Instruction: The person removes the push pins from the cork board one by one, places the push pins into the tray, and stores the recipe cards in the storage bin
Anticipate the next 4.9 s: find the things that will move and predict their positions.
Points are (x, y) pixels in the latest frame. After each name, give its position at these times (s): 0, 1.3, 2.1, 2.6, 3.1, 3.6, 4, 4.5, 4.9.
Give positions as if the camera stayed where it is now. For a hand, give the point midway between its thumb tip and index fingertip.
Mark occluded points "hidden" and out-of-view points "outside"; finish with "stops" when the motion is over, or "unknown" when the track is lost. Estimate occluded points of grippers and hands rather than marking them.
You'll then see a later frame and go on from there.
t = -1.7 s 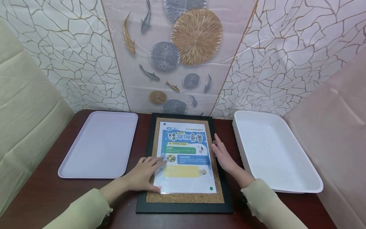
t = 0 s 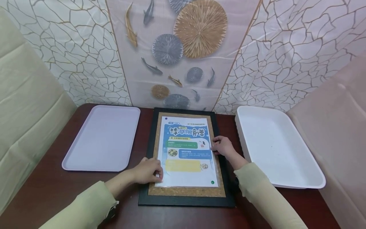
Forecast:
pink push pin: (161, 181) hidden hidden hidden hidden hidden hidden (120, 124) (120, 124)
left hand: (165, 180) (163, 181) (136, 132) (127, 124) (122, 124) (121, 125) (124, 119) (167, 131) (201, 160)

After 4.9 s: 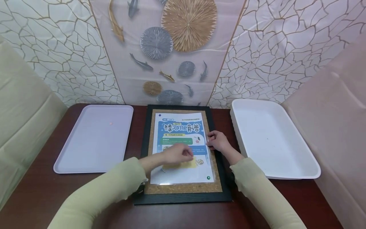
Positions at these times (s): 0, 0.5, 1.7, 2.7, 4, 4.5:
left hand: (196, 157) (212, 174) (212, 181) (192, 152) (127, 130) (114, 133)

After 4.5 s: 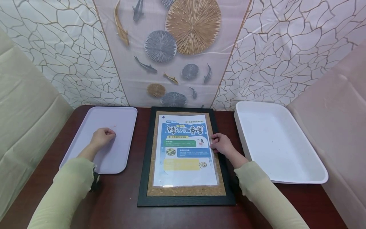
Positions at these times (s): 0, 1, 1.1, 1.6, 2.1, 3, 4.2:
left hand: (119, 134) (129, 117) (136, 114) (162, 115) (167, 117) (161, 115) (137, 127)

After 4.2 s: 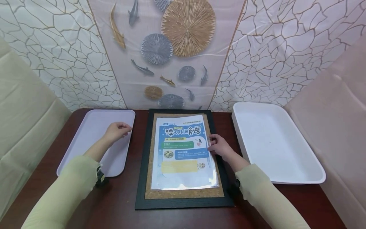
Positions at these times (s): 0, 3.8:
left hand: (135, 129) (117, 134)

